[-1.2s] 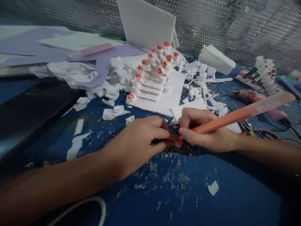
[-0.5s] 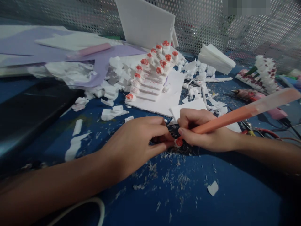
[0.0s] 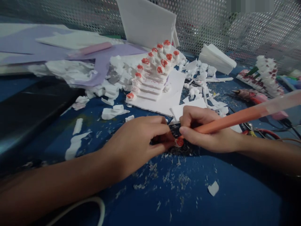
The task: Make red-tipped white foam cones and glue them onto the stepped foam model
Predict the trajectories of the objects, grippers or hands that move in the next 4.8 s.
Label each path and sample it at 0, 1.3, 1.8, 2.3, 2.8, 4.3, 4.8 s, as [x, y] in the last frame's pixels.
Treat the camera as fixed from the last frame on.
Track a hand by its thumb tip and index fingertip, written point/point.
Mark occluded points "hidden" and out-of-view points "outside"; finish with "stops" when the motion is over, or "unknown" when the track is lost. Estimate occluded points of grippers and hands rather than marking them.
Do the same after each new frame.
orange marker pen: [242, 116] [241, 113] [235, 108] [234, 111] [236, 110] [203, 121] [203, 121]
small red-tipped white foam cone: [179, 143] [179, 142] [179, 143] [180, 146] [180, 147] [185, 137] [185, 139]
left hand: [169, 142]/[168, 146] [170, 141]/[168, 144] [169, 143]/[170, 146] [168, 142]/[170, 149] [169, 144]/[169, 149] [192, 142]/[188, 138] [195, 143]/[191, 138]
right hand: [180, 133]/[191, 136] [182, 138]/[199, 139] [180, 132]/[192, 133] [180, 137]/[193, 137] [181, 136]/[198, 138] [249, 97]/[243, 100] [276, 100]/[291, 102]

